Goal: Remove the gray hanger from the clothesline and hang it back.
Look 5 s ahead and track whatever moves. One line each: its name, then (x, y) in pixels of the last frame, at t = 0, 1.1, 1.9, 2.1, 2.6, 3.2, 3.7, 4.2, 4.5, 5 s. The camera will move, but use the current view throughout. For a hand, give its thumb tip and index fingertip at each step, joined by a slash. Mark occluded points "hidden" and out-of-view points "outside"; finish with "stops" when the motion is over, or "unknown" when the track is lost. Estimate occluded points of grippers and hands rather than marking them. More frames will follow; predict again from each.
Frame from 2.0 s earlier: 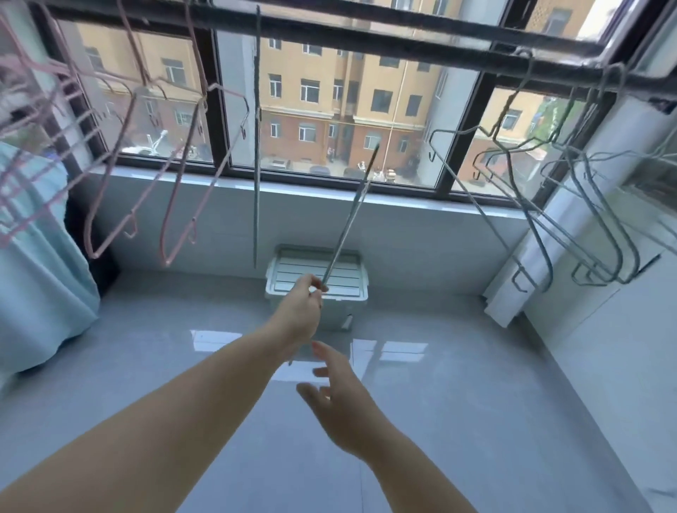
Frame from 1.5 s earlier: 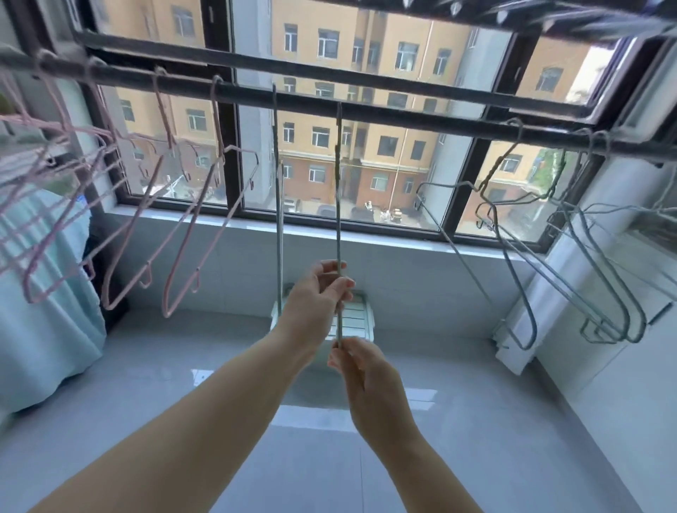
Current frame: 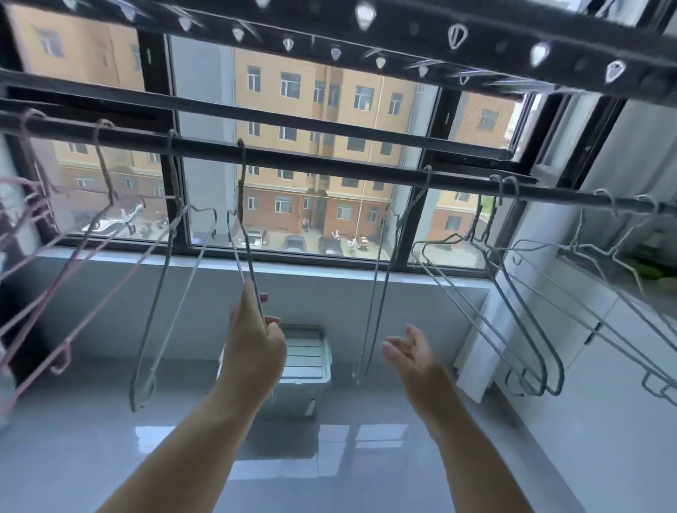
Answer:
gray wire hanger: (243, 259) (234, 255) (237, 282) stops
gray wire hanger: (381, 280) (292, 257) (284, 280) stops
gray wire hanger: (484, 301) (484, 301) (484, 301) (484, 286) (462, 287) (400, 296) (352, 435) (300, 422) (327, 403) (381, 296)
left hand: (268, 319)/(254, 271) (234, 325)/(225, 280) (354, 327)/(345, 273) (423, 360)/(415, 307) (409, 370)/(404, 325) (349, 382)/(348, 338) (306, 424)/(308, 408) (325, 400)/(338, 414) (345, 365)/(361, 375) (389, 323)/(394, 307)
right hand: (381, 345)/(399, 322) (302, 314)/(298, 282) (460, 335)/(481, 296) (493, 360)/(511, 314) (482, 335)/(469, 337) (430, 291)/(411, 303) (495, 433)/(493, 466) outside outside (369, 424)/(361, 454)

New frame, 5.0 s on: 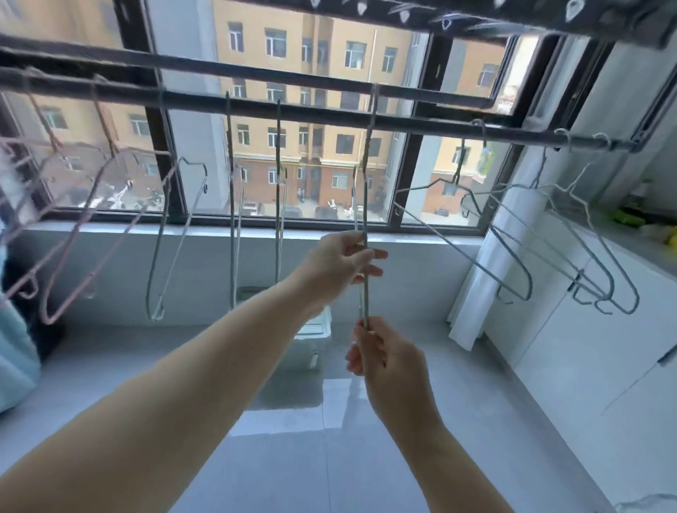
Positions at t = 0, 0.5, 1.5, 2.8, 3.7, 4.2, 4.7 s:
gray wire hanger: (363, 222) (370, 205) (348, 227) stops
gray wire hanger: (465, 227) (465, 227) (484, 225) (399, 299) (403, 197) (396, 214) (402, 231)
left hand: (372, 250)/(377, 238) (380, 234)/(374, 222) (459, 279)/(441, 224) (380, 314)/(387, 309) (404, 209)/(413, 194) (401, 236)/(401, 218) (499, 246)/(497, 192)
right hand: (356, 326)/(350, 346) (374, 280)/(375, 296) (528, 255)/(504, 264) (481, 357)/(476, 332) (404, 272)/(398, 280) (404, 295)/(392, 291) (601, 266)/(624, 240)

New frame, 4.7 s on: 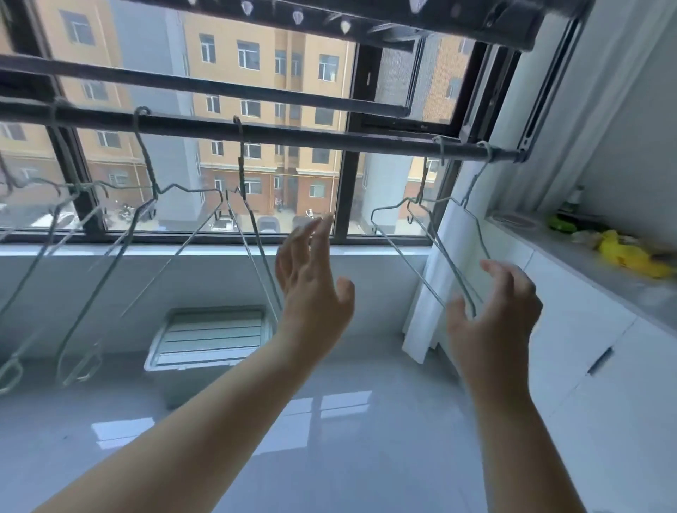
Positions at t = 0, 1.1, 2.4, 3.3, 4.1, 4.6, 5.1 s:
gray wire hanger: (425, 249) (350, 338) (335, 318) (334, 257) (331, 252) stops
gray wire hanger: (465, 249) (465, 249) (465, 249) (465, 249) (464, 246) (475, 243) (481, 260)
left hand: (338, 277)/(326, 212) (294, 371)/(286, 338) (322, 377)/(343, 362) (362, 292)/(367, 273) (486, 283)/(479, 274) (509, 287)/(499, 265) (350, 266)/(341, 241)
right hand: (457, 297)/(480, 265) (441, 331)/(424, 342) (300, 453)/(298, 433) (368, 340)/(364, 361) (496, 297)/(479, 292) (517, 299)/(502, 288) (369, 322)/(367, 299)

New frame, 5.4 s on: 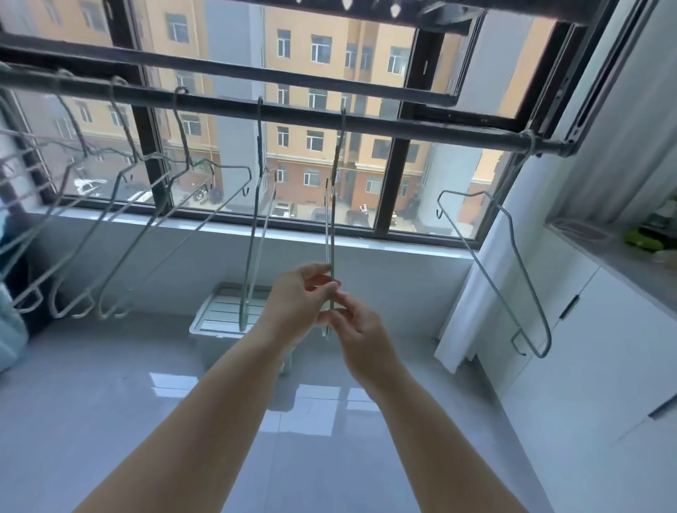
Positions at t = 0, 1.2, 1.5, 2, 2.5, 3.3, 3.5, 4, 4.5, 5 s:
gray wire hanger: (258, 233) (258, 233) (258, 233) (258, 233) (253, 222) (401, 243) stops
gray wire hanger: (332, 233) (463, 245) (465, 246) (460, 254) stops
left hand: (337, 284)/(334, 266) (491, 297)/(479, 276) (481, 310)/(465, 279) (248, 279)/(242, 248) (237, 293)/(251, 277) (410, 309)/(414, 290) (416, 311)/(418, 291) (411, 312)/(412, 293) (410, 335)/(412, 308) (309, 306)/(310, 269)
right hand: (327, 311)/(311, 297) (488, 321)/(472, 296) (482, 329)/(476, 310) (277, 352)/(282, 312) (234, 314)/(227, 289) (393, 331)/(387, 306) (400, 331)/(393, 307) (397, 332)/(388, 307) (398, 340)/(393, 314) (392, 355)/(418, 316)

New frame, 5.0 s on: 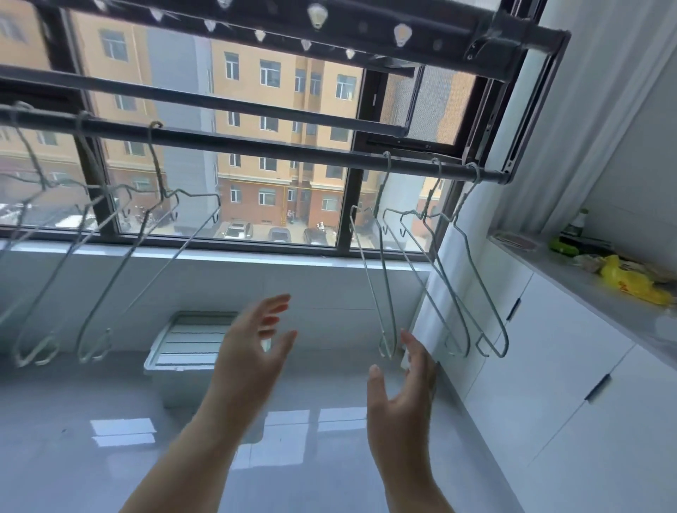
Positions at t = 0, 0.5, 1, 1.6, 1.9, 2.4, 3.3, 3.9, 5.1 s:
gray wire hanger: (79, 259) (79, 259) (79, 259) (79, 259) (79, 259) (79, 259) (73, 254) (155, 239) (267, 259)
gray wire hanger: (376, 270) (376, 270) (134, 250) (273, 253) (305, 256) (312, 256) (297, 262) stops
left hand: (295, 330)/(294, 295) (74, 355)/(46, 314) (15, 401)/(52, 369) (81, 387)/(95, 364) (117, 384)/(130, 361) (131, 369)/(142, 342) outside (93, 351)/(91, 278) (184, 363)/(188, 314)
right hand: (374, 369)/(395, 331) (156, 389)/(158, 348) (107, 280)/(102, 279) (278, 271)/(262, 269) (319, 269)/(301, 267) (323, 277)/(309, 282) outside/(19, 319) (104, 304)/(83, 301) (229, 320)/(239, 302)

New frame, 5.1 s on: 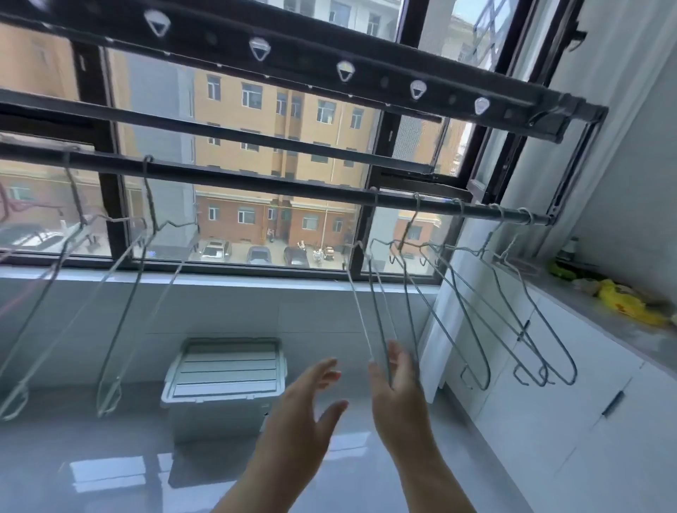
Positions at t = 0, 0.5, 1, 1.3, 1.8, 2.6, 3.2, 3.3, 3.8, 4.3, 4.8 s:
gray wire hanger: (58, 291) (58, 291) (58, 291) (58, 291) (58, 291) (58, 291) (140, 262) (171, 260) (207, 281) (217, 288) (188, 302)
gray wire hanger: (143, 296) (143, 296) (198, 280) (277, 284) (287, 292) (275, 297) stops
left hand: (347, 401)/(343, 354) (100, 379)/(88, 335) (178, 409)/(174, 395) (259, 416)/(273, 379) (262, 427)/(268, 392) (34, 390)/(18, 340) (112, 390)/(137, 377) (143, 389)/(167, 377) (220, 393)/(228, 386) (215, 413)/(233, 387) outside
right hand: (372, 358)/(374, 340) (119, 370)/(132, 339) (174, 341)/(157, 326) (273, 331)/(260, 314) (300, 338)/(289, 323) (79, 368)/(91, 337) (118, 331)/(101, 320) (154, 330)/(139, 319) (214, 336)/(194, 337) (218, 341)/(207, 337) outside

